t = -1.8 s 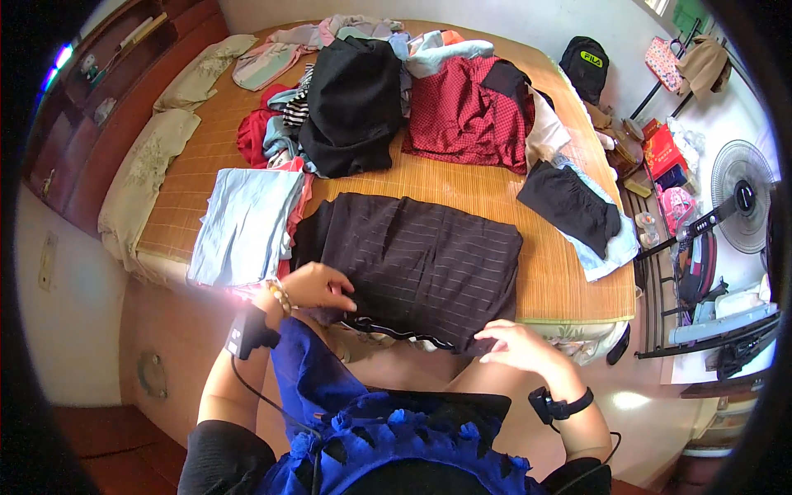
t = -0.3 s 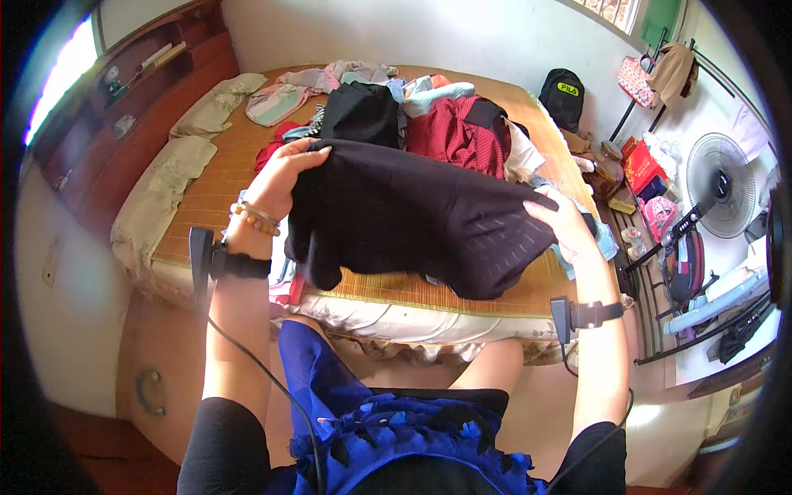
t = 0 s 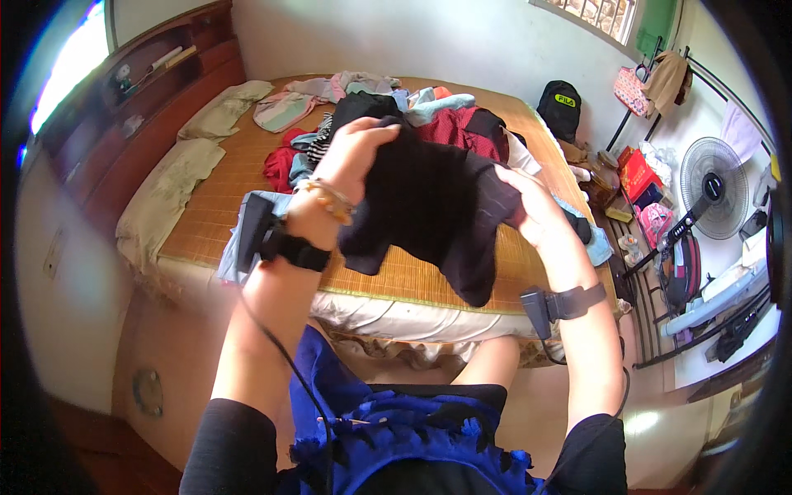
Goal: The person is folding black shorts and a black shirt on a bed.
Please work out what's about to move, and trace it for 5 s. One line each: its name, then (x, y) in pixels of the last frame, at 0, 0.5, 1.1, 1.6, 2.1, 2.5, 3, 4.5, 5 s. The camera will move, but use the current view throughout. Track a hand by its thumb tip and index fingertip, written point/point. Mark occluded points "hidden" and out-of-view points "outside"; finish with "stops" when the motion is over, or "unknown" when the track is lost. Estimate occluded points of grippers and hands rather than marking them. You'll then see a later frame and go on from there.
black pinstriped shorts: (427, 208) (421, 238) (424, 275) (438, 264) (446, 303) (438, 307) (455, 322) (425, 258) (467, 251)
left hand: (393, 128)/(398, 129) (477, 194)/(451, 154) (448, 225)/(446, 187) (359, 244)/(367, 234) (370, 264)/(357, 248) (411, 329)/(407, 292) (315, 289)/(330, 280) (378, 282)/(381, 276) (388, 284)/(388, 276)
right hand: (500, 171)/(489, 170) (472, 155)/(461, 160) (435, 249)/(435, 195) (487, 258)/(480, 211) (487, 297)/(484, 241) (476, 320)/(472, 263) (491, 330)/(492, 285) (401, 291)/(407, 275) (542, 257)/(533, 249)

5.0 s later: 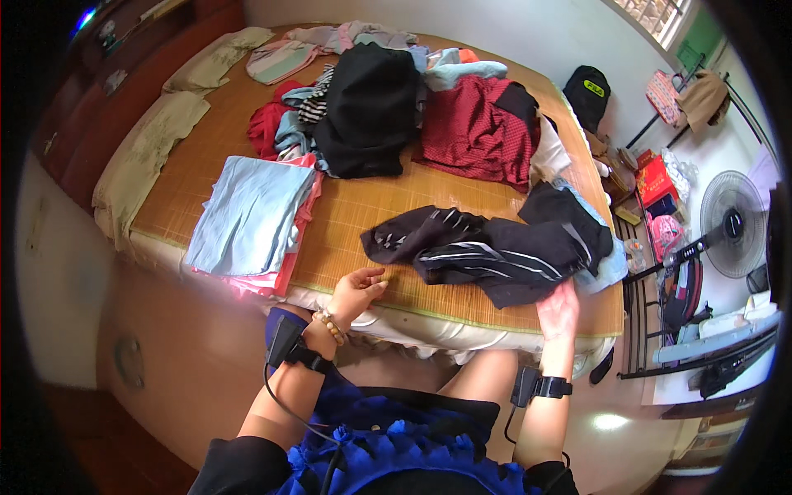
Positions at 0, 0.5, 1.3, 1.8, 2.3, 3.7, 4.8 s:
black pinstriped shorts: (483, 251) (484, 260) (476, 288) (459, 288) (470, 308) (438, 302) (427, 296)
left hand: (386, 283)/(386, 270) (436, 268)/(428, 256) (392, 304)/(400, 296) (386, 320)/(380, 306) (366, 248)/(372, 250) (325, 300)/(329, 286) (306, 294)/(309, 281)
right hand: (567, 276)/(557, 264) (545, 300)/(556, 287) (522, 333)/(540, 319) (537, 320)/(549, 309) (561, 302)/(560, 298) (517, 334)/(519, 333) (546, 331)/(559, 317)

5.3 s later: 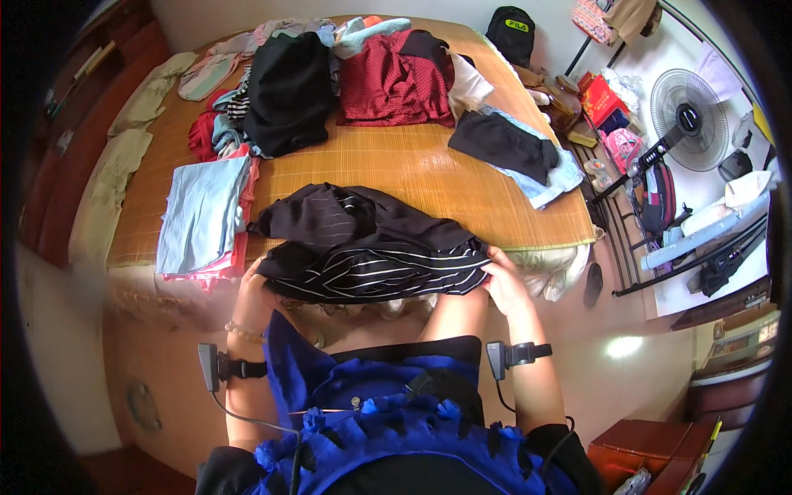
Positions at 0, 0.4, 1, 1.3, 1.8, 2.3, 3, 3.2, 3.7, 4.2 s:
black pinstriped shorts: (369, 245) (366, 247) (368, 250) (369, 250) (341, 146) (323, 92) (298, 161) (341, 234) (331, 310) (257, 457)
left hand: (270, 264)/(281, 253) (262, 270)/(279, 264) (266, 276)/(282, 281) (277, 287)/(275, 271) (107, 119)/(123, 94) unknown
right hand: (484, 263)/(478, 249) (477, 268)/(478, 258) (473, 273)/(471, 253) (499, 249)/(499, 241) (643, 130)/(646, 92) (679, 49)/(660, 13) (702, 148)/(692, 104) (684, 191)/(671, 164) (660, 261)/(647, 247) outside

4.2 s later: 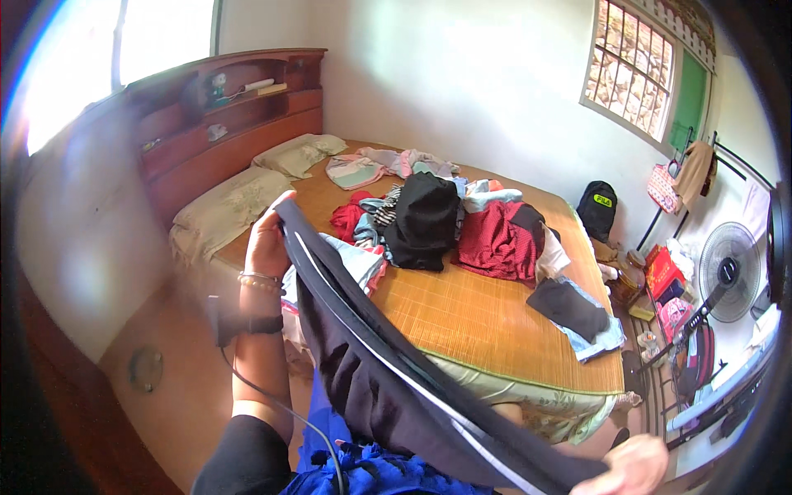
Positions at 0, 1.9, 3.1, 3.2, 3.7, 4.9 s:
black pinstriped shorts: (402, 390) (386, 349) (442, 348) (439, 348) (439, 372) (457, 326)
left hand: (280, 208)/(294, 195) (402, 273)/(417, 282) (437, 386)/(435, 363) (441, 387)/(437, 367) (407, 430)/(407, 402) (391, 255)/(403, 238)
right hand: (573, 491)/(572, 478) (422, 282)/(425, 287) (465, 341)/(473, 330) (464, 344)/(475, 332) (467, 349)/(478, 341) (532, 306)/(541, 299)

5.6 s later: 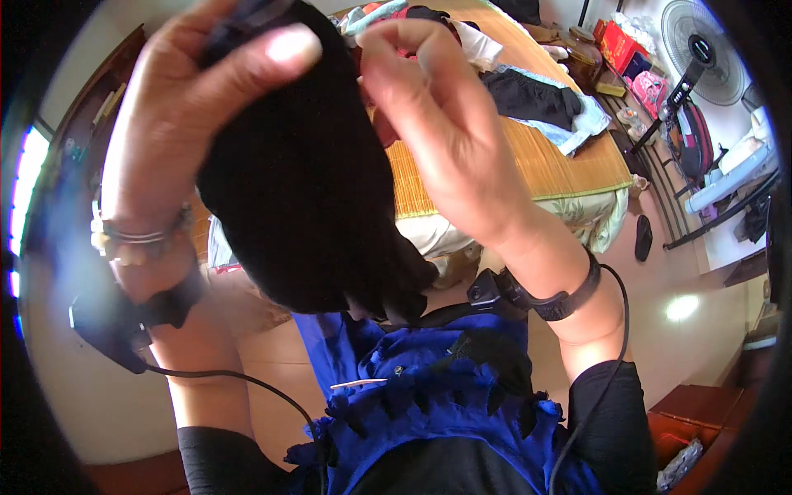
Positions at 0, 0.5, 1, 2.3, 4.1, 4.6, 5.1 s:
black pinstriped shorts: (303, 186) (254, 154) (287, 87) (277, 83) (175, 271) (168, 292) (306, 183)
right hand: (364, 74)/(360, 58) (369, 300)/(370, 260) (369, 311)/(379, 212) (394, 313)/(399, 195) (431, 285)/(416, 269) (402, 306)/(371, 289) (473, 215)/(459, 213)

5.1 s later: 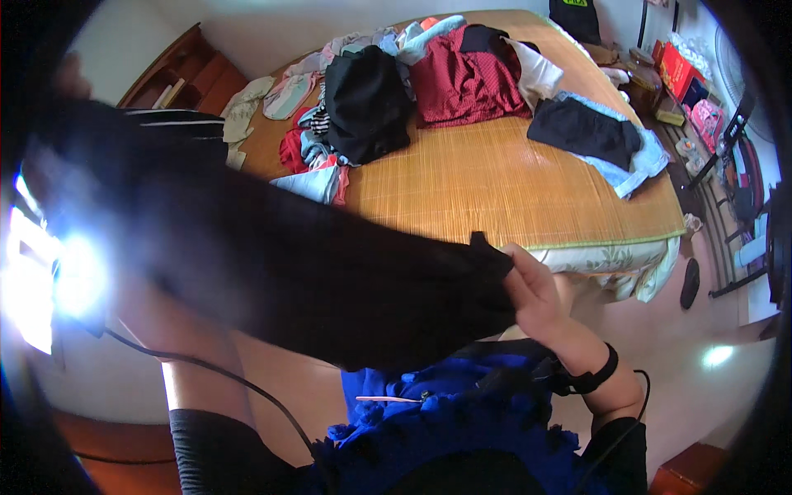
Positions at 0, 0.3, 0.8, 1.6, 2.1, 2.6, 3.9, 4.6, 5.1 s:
black pinstriped shorts: (303, 266) (365, 176) (446, 88) (473, 191) (467, 193) (467, 204) (430, 184) (403, 211) (451, 178)
right hand: (497, 272)/(483, 269) (564, 279)/(544, 244) (593, 86)/(591, 75) (582, 202)/(588, 199) (554, 142)/(575, 142) (520, 147)/(519, 133) (587, 190)/(599, 161) (560, 217)/(580, 182) (584, 146)/(583, 120)

